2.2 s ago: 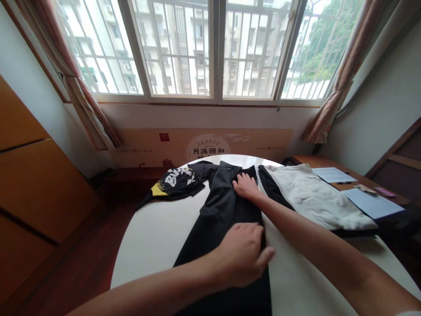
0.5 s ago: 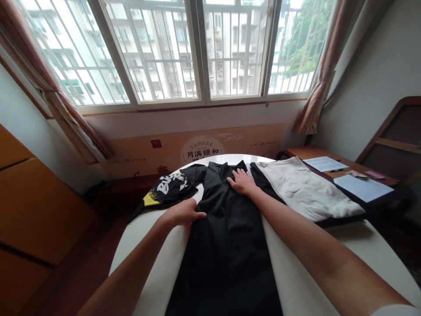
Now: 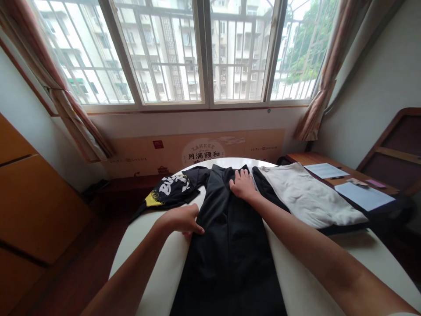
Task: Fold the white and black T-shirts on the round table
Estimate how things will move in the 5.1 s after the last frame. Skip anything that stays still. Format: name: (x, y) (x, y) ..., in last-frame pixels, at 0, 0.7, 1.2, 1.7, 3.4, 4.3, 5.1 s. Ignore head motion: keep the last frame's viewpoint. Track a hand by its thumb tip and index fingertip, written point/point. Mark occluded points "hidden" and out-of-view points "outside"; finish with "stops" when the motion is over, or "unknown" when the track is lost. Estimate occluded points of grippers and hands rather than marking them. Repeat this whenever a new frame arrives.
plain black garment: (230, 237) (234, 236) (233, 238) (238, 237) (241, 246) (245, 245) (244, 254)
left hand: (202, 234)/(198, 221) (203, 244)/(191, 244) (206, 236)/(190, 242) (187, 206)/(186, 199) (234, 214)/(237, 239) (248, 247)/(232, 240) unknown
right hand: (230, 181)/(236, 171) (226, 178)/(231, 172) (212, 183)/(218, 173) (210, 185)/(216, 178) (250, 251)/(244, 244) (268, 260)/(246, 241) (271, 237)/(256, 237)

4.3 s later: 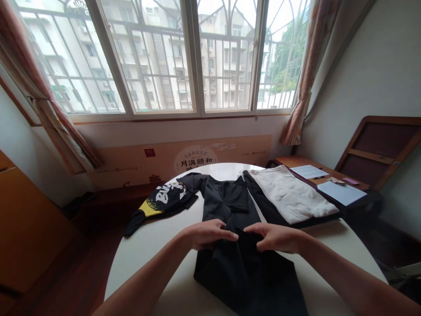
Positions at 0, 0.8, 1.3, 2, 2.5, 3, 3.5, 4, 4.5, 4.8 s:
plain black garment: (238, 241) (237, 245) (231, 226) (230, 224) (235, 248) (237, 245) (235, 247) (245, 262) (254, 257) (278, 249)
right hand: (259, 253)/(239, 239) (260, 231)/(248, 232) (236, 188)/(232, 181) (220, 228)/(214, 209) outside/(202, 299) outside/(196, 291) (235, 294)/(216, 260) (248, 225)/(245, 206) (254, 207)/(246, 207) (265, 204)/(260, 195)

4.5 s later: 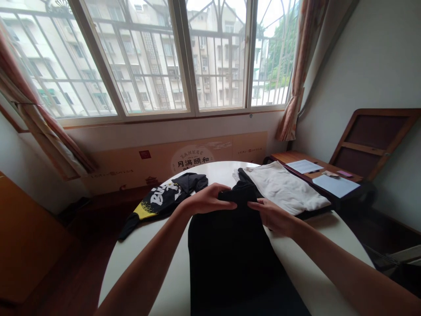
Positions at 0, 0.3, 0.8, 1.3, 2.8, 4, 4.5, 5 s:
plain black garment: (237, 255) (267, 243) (305, 221) (295, 187) (263, 175) stops
black T-shirt with white and yellow print: (160, 199) (160, 199) (160, 199) (160, 199) (162, 198) (193, 211) (210, 221) (213, 220)
left hand: (240, 207)/(237, 205) (228, 211)/(221, 210) (248, 200)/(246, 199) (260, 174)/(252, 170) (193, 195)/(187, 184) (196, 191)/(194, 187) (206, 205)/(204, 205) (196, 198)/(194, 204)
right hand: (245, 204)/(239, 205) (256, 200)/(252, 192) (284, 185)/(282, 181) (274, 163)/(282, 152) (273, 182)/(274, 176) (252, 196)/(250, 200) unknown

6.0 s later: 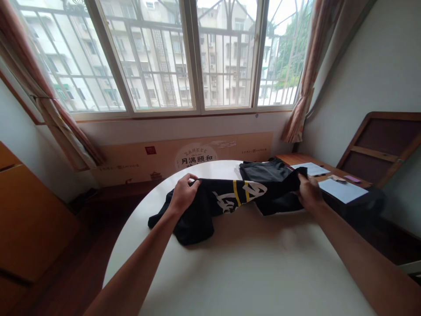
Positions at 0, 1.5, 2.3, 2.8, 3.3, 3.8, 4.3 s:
black T-shirt with white and yellow print: (217, 198) (220, 208) (225, 204) (234, 198) (230, 193) (233, 202) (232, 193)
left hand: (200, 180)/(199, 181) (184, 174)/(180, 186) (184, 181)/(180, 177) (212, 210)/(213, 204) (194, 178)/(194, 180) (226, 216)/(224, 210) (208, 180)/(208, 185)
right hand: (295, 170)/(294, 172) (292, 181)/(286, 174) (276, 190)/(270, 188) (286, 180)/(286, 183) (286, 176)/(288, 177) (278, 189)/(269, 179) (269, 191)/(266, 188)

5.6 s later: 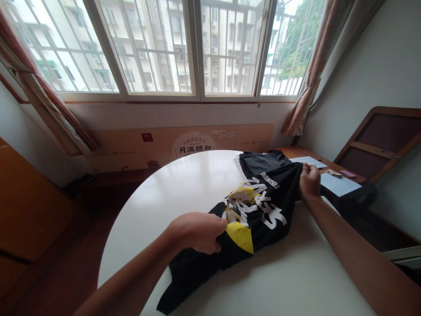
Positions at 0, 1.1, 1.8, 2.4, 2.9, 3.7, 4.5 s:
black T-shirt with white and yellow print: (245, 219) (223, 187) (223, 241) (236, 236) (225, 256) (224, 260) (228, 259)
left hand: (216, 251)/(220, 235) (238, 204)/(241, 201) (207, 195)/(203, 188) (163, 170)/(166, 168) (184, 189)/(181, 187) (206, 197)/(204, 195) (216, 196)/(216, 191)
right hand: (306, 161)/(304, 168) (245, 208)/(247, 204) (241, 198)/(243, 197) (263, 222)/(263, 223) (232, 211)/(230, 194) (233, 204)/(233, 195) (247, 195)/(245, 195)

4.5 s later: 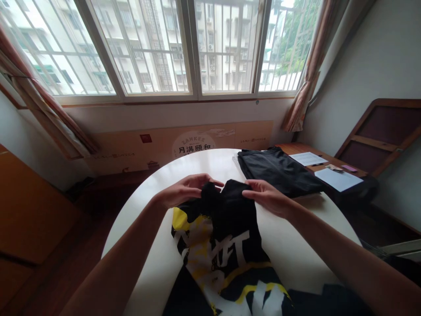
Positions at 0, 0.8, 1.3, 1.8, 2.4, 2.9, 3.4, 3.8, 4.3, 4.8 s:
black T-shirt with white and yellow print: (224, 259) (237, 246) (237, 242) (232, 241) (233, 240) (233, 222) (223, 221) (222, 228) (221, 230) (219, 232)
left hand: (210, 196)/(212, 190) (192, 181)/(186, 185) (172, 196)/(174, 194) (168, 184)/(168, 194) (172, 187)/(174, 184) (159, 175)/(156, 173) (189, 197)/(187, 189) (178, 182)/(172, 174) (167, 185)/(164, 175) (186, 185)/(183, 190)
right hand: (243, 194)/(242, 194) (267, 180)/(267, 174) (280, 176)/(277, 174) (274, 181)/(272, 174) (277, 181)/(266, 173) (257, 146)/(253, 143) (215, 240)/(204, 221) outside outside outside/(185, 314)

